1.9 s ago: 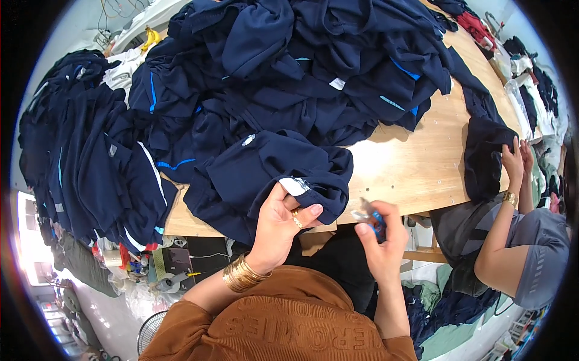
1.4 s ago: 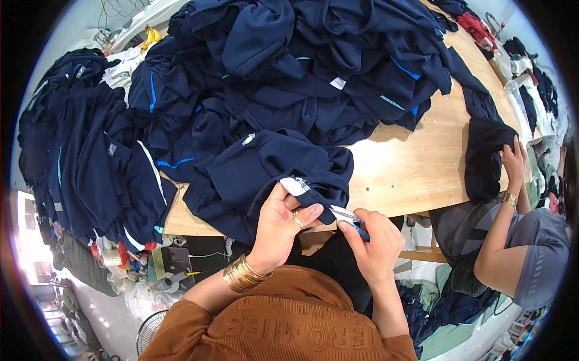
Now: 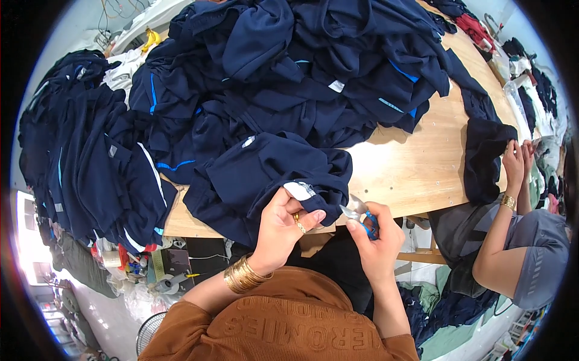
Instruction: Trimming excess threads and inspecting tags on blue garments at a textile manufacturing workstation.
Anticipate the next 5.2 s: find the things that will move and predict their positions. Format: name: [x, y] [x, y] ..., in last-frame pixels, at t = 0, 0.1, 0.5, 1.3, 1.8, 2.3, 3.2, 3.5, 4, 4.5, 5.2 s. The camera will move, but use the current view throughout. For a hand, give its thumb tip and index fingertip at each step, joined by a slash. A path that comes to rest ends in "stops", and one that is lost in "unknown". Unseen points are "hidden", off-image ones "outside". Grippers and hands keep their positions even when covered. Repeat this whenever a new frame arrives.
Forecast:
navy blue garment with white tags: [264, 179] [265, 179] [266, 182] [270, 183] [272, 183] [272, 183] [271, 184] [272, 183] [268, 178] [256, 210] [259, 194]
blue-handled thread snips: [363, 218] [369, 226] [347, 244] [383, 226] [363, 232] [360, 233] [364, 231] [363, 231] [385, 208] [380, 153] [418, 184]
left hand: [320, 214]/[311, 186] [322, 216]/[316, 188] [321, 214]/[329, 199] [334, 221]/[339, 214] [334, 227]/[338, 222] [334, 228]/[337, 225] [331, 228]/[338, 221] [332, 228]/[337, 221] [315, 209]/[325, 207] [284, 193]/[287, 196] [216, 186]/[220, 178]
right hand: [344, 223]/[361, 210] [336, 224]/[357, 201] [336, 229]/[338, 220] [361, 225]/[369, 214] [351, 238]/[369, 225] [349, 238]/[367, 226] [351, 233]/[366, 225] [351, 235]/[365, 226] [369, 203]/[368, 192] [359, 160]/[354, 162] [410, 178]/[408, 170]

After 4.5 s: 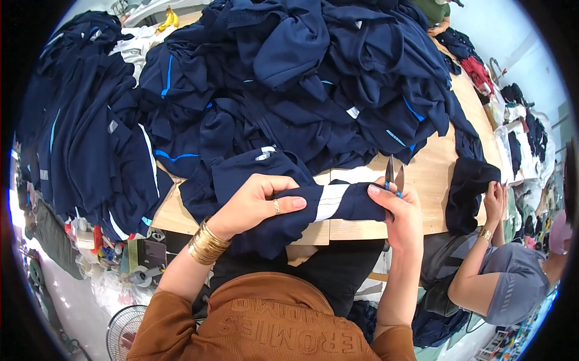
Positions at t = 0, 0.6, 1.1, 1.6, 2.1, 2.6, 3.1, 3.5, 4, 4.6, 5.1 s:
navy blue garment with white tags: [276, 217] [266, 200] [266, 200] [268, 206] [269, 203] [271, 204] [272, 208] [271, 209] [272, 214] [274, 212] [279, 213]
blue-handled thread snips: [394, 180] [409, 211] [402, 181] [398, 175] stops
left hand: [304, 203]/[302, 206] [223, 186]/[228, 178] [195, 172]/[197, 165] [267, 152]/[263, 152] [271, 152]/[271, 152] [269, 157]/[267, 152] [271, 162]/[270, 156] [271, 163]/[274, 151] [276, 168]/[278, 157] [279, 168]/[280, 156] [283, 171]/[282, 168]
right hand: [374, 183]/[369, 185] [400, 204]/[400, 197] [402, 193]/[410, 179] [280, 161]/[281, 143] [289, 159]/[292, 154] [309, 156]/[309, 162] [301, 164]/[303, 158] [286, 179]/[287, 166] [289, 176]/[293, 172] [303, 173]/[306, 169] [329, 166]/[332, 162]

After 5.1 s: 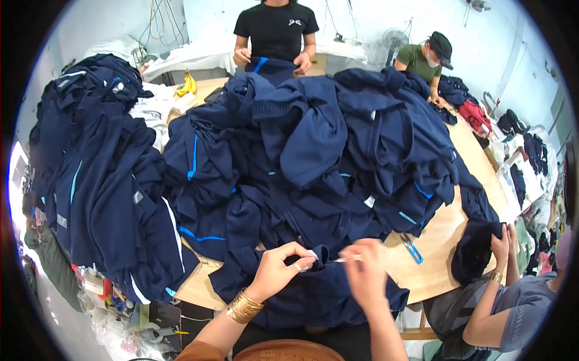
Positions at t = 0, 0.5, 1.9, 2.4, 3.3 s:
navy blue garment with white tags: [306, 294] [308, 291] [296, 295] [290, 288] [290, 288]
blue-handled thread snips: [412, 249] [406, 246] [322, 265] [417, 248] hidden
left hand: [310, 261]/[309, 257] [301, 252]/[299, 253] [298, 253]/[298, 254] [221, 277]/[222, 276] [221, 267]/[216, 268]
right hand: [351, 254]/[355, 251] [410, 252]/[414, 249] [321, 270]/[332, 266] [414, 252]/[421, 245] [380, 258]/[380, 249]

